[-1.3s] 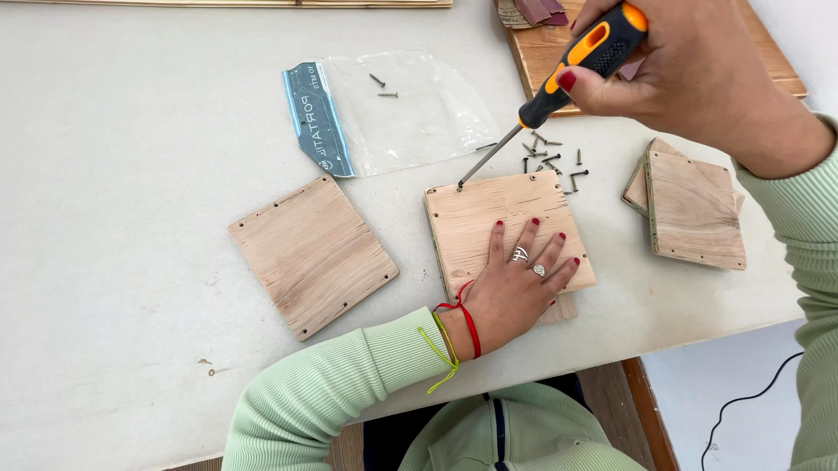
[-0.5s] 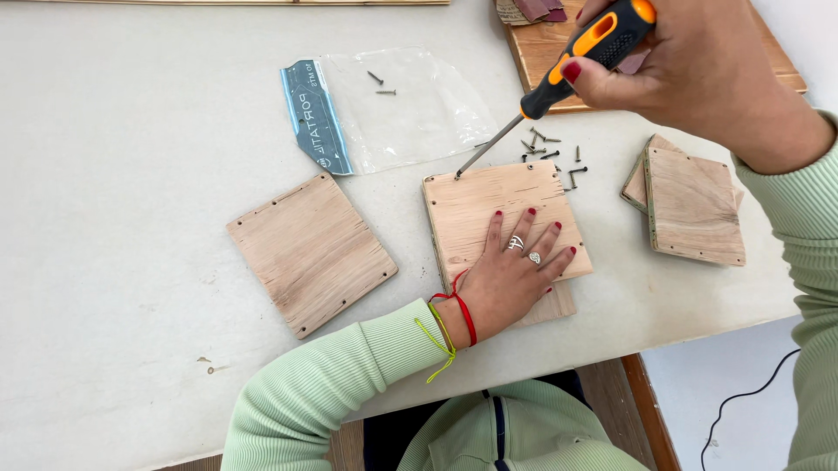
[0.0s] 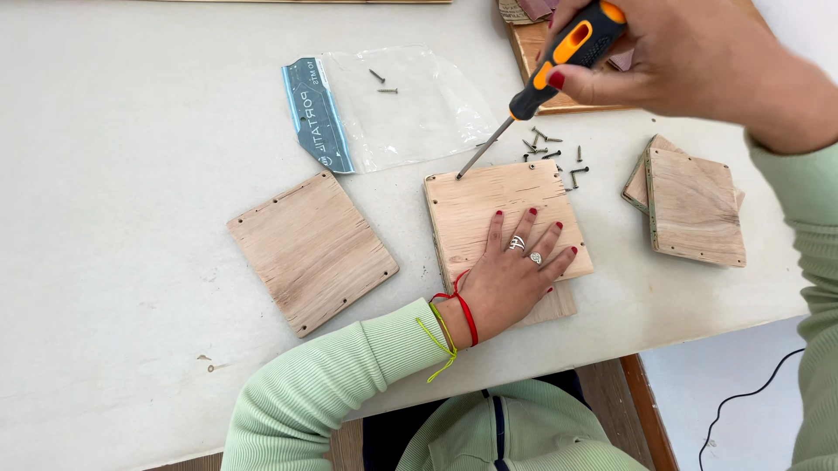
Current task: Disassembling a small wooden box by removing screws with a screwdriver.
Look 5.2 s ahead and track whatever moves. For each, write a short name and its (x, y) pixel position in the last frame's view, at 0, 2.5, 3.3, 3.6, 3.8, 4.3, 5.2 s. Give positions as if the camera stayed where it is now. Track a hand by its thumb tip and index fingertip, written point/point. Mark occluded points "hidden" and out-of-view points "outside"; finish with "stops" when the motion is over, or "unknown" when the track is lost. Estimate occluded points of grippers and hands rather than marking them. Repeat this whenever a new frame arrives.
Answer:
orange and black screwdriver: (543, 84) (519, 85) (531, 73) (521, 81) (520, 75) (610, 30) (580, 140)
right hand: (565, 76)/(565, 37) (512, 53)/(507, 41) (565, 62)/(527, 41) (508, 68)/(566, 26) (497, 69)/(547, 23) outside/(623, 30) (553, 149)/(546, 131)

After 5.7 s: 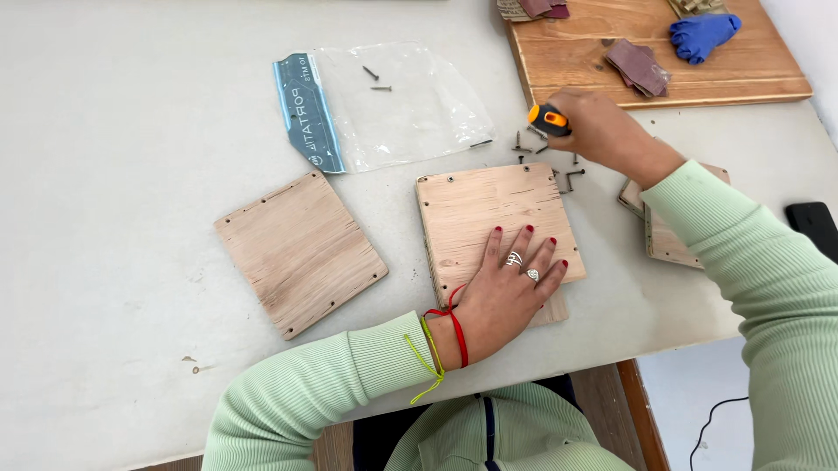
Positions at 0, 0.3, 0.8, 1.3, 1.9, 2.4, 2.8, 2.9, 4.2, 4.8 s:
orange and black screwdriver: (563, 124) (493, 135) (448, 153) (449, 155) (453, 128) (529, 43) (551, 8) (558, 20) (498, 56) (498, 60)
small metal screw: hidden (457, 156) (423, 179) stops
left hand: (535, 298)/(561, 264) (540, 298)/(565, 264) (539, 304)/(565, 268) (539, 304)/(565, 269) (543, 302)/(567, 267) (548, 305)/(561, 263) (531, 303)/(534, 292) (505, 266)/(502, 266) (424, 183)/(428, 179) (425, 183)/(428, 178)
right hand: (549, 139)/(547, 123) (484, 148)/(472, 141) (446, 168)/(430, 166) (445, 171)/(430, 166) (430, 169)/(436, 127) outside/(557, 18) outside outside (498, 20)/outside (503, 10)/outside

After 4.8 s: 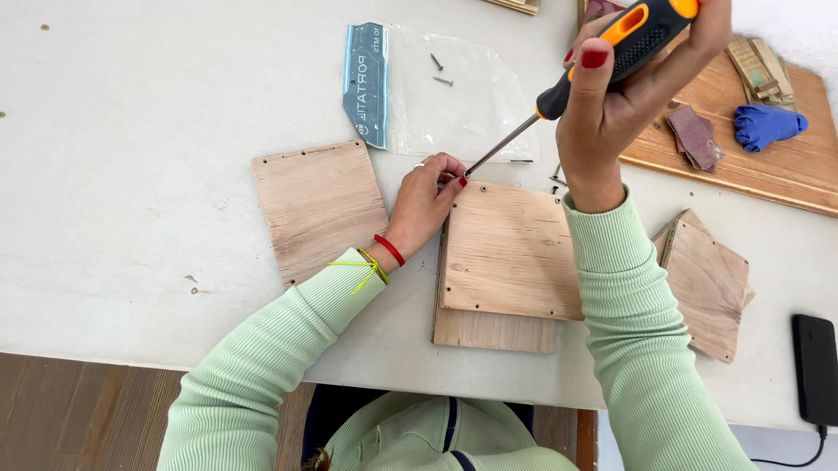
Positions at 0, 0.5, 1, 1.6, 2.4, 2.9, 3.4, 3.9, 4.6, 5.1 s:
orange and black screwdriver: (579, 82) (555, 83) (546, 98) (552, 105) (560, 97) (552, 95) (555, 112) (552, 90) (554, 99) (552, 104)
left hand: (460, 181)/(465, 177) (460, 183)/(467, 175) (460, 184)/(468, 177) (459, 184)/(468, 179) (440, 187)/(461, 172) (442, 189)/(463, 175) (448, 189)/(466, 179) (454, 190)/(464, 175) stops
right hand: (601, 36)/outside (575, 27)/outside (565, 91)/(603, 46) (541, 101)/(614, 47) (629, 57)/(618, 40) (625, 30)/(619, 26) (558, 43)/(580, 58) (588, 73)/(571, 51) (547, 76)/(596, 47) (529, 99)/(607, 61)

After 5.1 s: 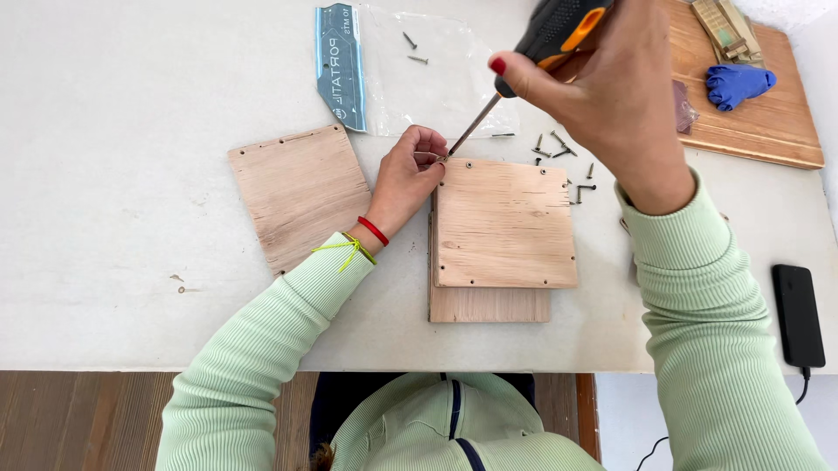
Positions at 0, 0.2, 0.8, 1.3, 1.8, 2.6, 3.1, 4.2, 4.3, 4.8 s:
orange and black screwdriver: (526, 63) (535, 61) (522, 64) (529, 66) (541, 70) (515, 61) (539, 80) (529, 70) (534, 65) (543, 78)
left hand: (436, 169)/(442, 148) (437, 169)/(444, 150) (436, 168)/(447, 153) (436, 168)/(447, 151) (435, 168)/(446, 151) (433, 168)/(447, 149) (434, 169)/(452, 149) (430, 147)/(452, 143) (432, 158)/(456, 146) (453, 155)/(460, 153)
right hand: (503, 60)/(577, 12) (506, 40)/(526, 33) (499, 59)/(538, 34) (542, 25)/(530, 39) (493, 65)/(556, 52) (500, 70)/(513, 31) (462, 85)/(520, 74) (496, 81)/(561, 34) (483, 79)/(546, 42) (533, 76)/(515, 42)

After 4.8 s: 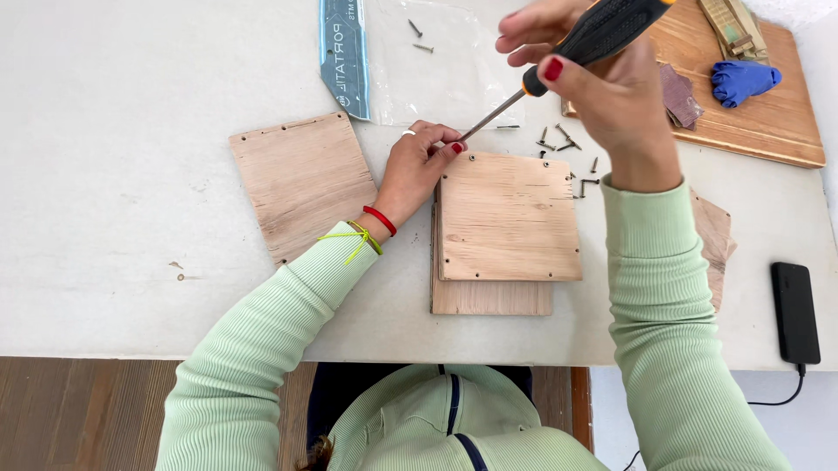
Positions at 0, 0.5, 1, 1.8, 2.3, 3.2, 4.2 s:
orange and black screwdriver: (557, 65) (539, 53) (529, 52) (541, 61) (527, 56) (538, 61) (529, 67)
left hand: (458, 146)/(465, 144) (439, 147)/(468, 130) (449, 143)/(463, 152) (467, 146)/(461, 145) (452, 141)/(466, 146) (456, 148)/(466, 146) (454, 151)/(467, 155)
right hand: (547, 63)/(528, 27) (514, 69)/(561, 18) (552, 34)/outside (545, 37)/(564, 1) (501, 46)/(559, 1) (508, 41)/(550, 21) (530, 60)/(551, 19)

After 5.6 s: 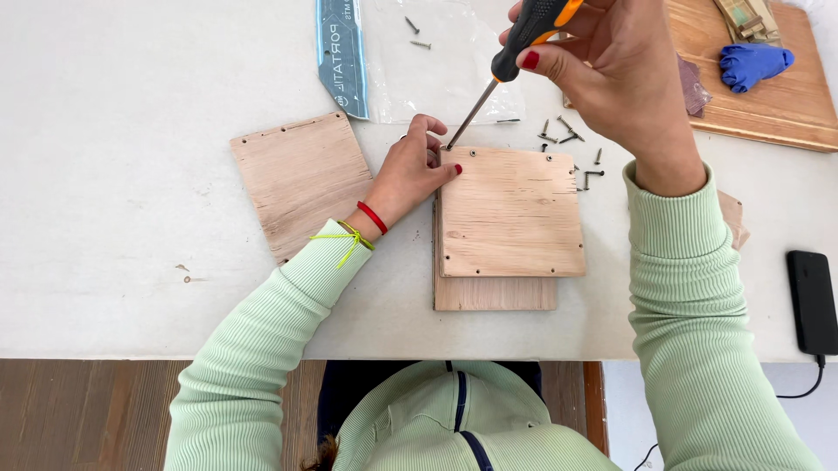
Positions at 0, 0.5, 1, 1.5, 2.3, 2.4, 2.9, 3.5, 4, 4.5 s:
orange and black screwdriver: (517, 50) (526, 55) (748, 39) (807, 164) (833, 207) (831, 210) (763, 218) (739, 190) (719, 190) (734, 185)
small metal screw: (547, 139) (547, 139) (547, 139) (547, 139) (575, 114) (580, 109) (606, 85) (447, 167) stops
left hand: (458, 168)/(443, 136) (456, 170)/(437, 147) (455, 172)/(441, 151) (454, 160)/(447, 138) (527, 120)/(542, 138) (532, 119)/(540, 136) (594, 88)/(615, 84) (444, 157)/(456, 151) (441, 169)/(453, 162) (426, 173)/(448, 141)
right hand: (515, 53)/(548, 8) (516, 46)/(579, 5) (767, 48)/(836, 31) (778, 182)/(820, 223) (794, 221)/outside (790, 228)/outside (745, 238)/(768, 226) (734, 207)/(769, 207) (714, 205)/(779, 218) (741, 203)/(770, 203)

